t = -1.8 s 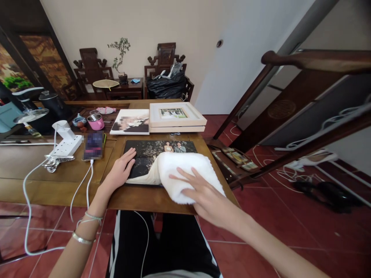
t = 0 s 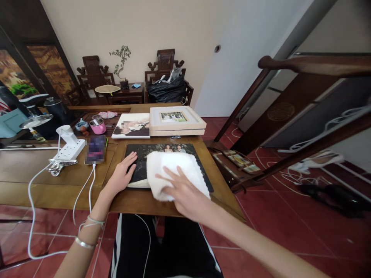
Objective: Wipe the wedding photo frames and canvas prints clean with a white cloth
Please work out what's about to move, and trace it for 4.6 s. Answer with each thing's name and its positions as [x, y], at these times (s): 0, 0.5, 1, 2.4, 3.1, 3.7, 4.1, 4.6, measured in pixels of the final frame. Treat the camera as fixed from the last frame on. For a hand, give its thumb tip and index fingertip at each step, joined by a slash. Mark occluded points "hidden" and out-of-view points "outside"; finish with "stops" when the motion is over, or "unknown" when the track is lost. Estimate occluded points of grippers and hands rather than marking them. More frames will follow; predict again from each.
white fluffy cloth: [175, 175] [172, 148] [170, 171] [166, 159] [163, 177] [149, 146] [182, 146] [187, 188]
right hand: [183, 197]/[161, 197] [176, 161]/[159, 158] [178, 193]/[156, 193] [168, 176]/[149, 170] [176, 197]/[154, 202] [145, 156]/[130, 154] [189, 161]/[172, 158] [208, 214]/[182, 216]

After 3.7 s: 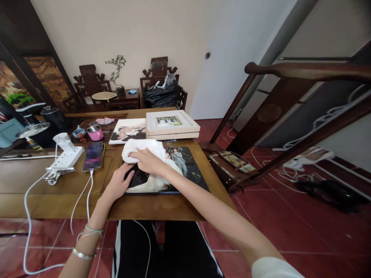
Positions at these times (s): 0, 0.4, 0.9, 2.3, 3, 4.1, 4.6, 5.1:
white fluffy cloth: [146, 151] [178, 150] [185, 191] [188, 159] [198, 183] [199, 181] [186, 151] [196, 178]
right hand: [142, 161]/[128, 159] [185, 164]/[169, 162] [206, 217]/[181, 220] [203, 174]/[188, 175] [218, 207]/[199, 211] [216, 209]/[195, 209] [195, 166]/[180, 165] [212, 205]/[195, 207]

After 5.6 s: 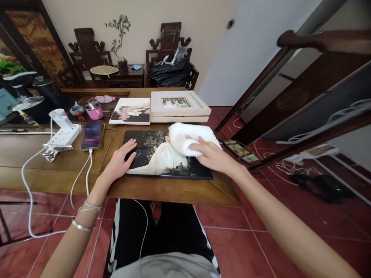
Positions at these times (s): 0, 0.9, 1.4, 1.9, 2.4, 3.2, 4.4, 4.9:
white fluffy cloth: [192, 138] [191, 152] [195, 147] [189, 145] [197, 159] [186, 145] [178, 176] [179, 132]
right hand: [203, 156]/[186, 155] [206, 173]/[188, 175] [203, 169]/[187, 167] [200, 165]/[183, 164] [208, 184]/[193, 186] [195, 163]/[178, 162] [194, 202]/[175, 207] [184, 146]/[168, 144]

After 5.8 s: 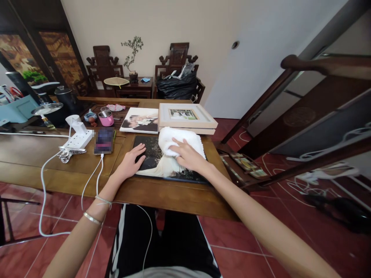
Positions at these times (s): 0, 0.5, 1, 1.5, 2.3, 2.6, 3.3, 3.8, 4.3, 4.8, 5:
white fluffy cloth: [180, 143] [170, 172] [168, 145] [183, 163] [173, 161] [161, 140] [201, 153] [195, 146] [207, 172] [196, 149] [195, 140]
right hand: [181, 157]/[168, 151] [182, 194]/[163, 196] [163, 159]/[149, 152] [189, 184]/[169, 181] [182, 181]/[163, 178] [160, 149]/[145, 144] [208, 173]/[193, 168] [206, 163]/[190, 161] [222, 203]/[204, 202] [206, 167]/[190, 164] [199, 154]/[185, 150]

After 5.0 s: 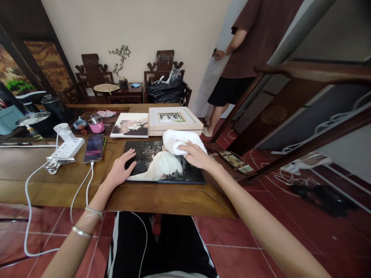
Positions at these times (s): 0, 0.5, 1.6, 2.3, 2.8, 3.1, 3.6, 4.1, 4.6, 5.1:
white fluffy cloth: [183, 142] [190, 184] [177, 169] [171, 166] [165, 148] [163, 156] [162, 154] [159, 167] [176, 150] [154, 176]
left hand: [137, 162]/[138, 154] [137, 162]/[138, 155] [137, 162]/[138, 154] [137, 162]/[138, 155] [135, 161]/[138, 153] [134, 161]/[138, 153] [134, 161]/[139, 153] [134, 161]/[139, 153] [134, 160]/[139, 152] [130, 156]/[132, 146]
right hand: [187, 156]/[174, 152] [208, 213]/[192, 218] [186, 192]/[169, 190] [177, 189]/[161, 187] [167, 163]/[153, 159] [163, 172]/[149, 167] [164, 169]/[149, 164] [163, 189]/[144, 185] [170, 163]/[159, 156] [162, 201]/[143, 201]

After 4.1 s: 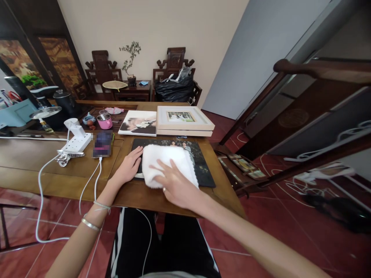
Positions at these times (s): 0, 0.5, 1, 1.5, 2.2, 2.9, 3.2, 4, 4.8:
white fluffy cloth: [168, 166] [186, 149] [162, 174] [166, 145] [193, 143] [194, 151] [192, 143] [192, 147] [199, 175]
left hand: [143, 158]/[148, 151] [143, 157]/[147, 149] [139, 153]/[141, 143] [144, 159]/[148, 153] stops
right hand: [171, 188]/[152, 183] [179, 163]/[168, 155] [169, 200]/[150, 199] [165, 156]/[151, 151] [195, 154]/[182, 152] [202, 168]/[189, 168] [200, 157]/[189, 157] [201, 163]/[191, 164] [215, 201]/[202, 205]

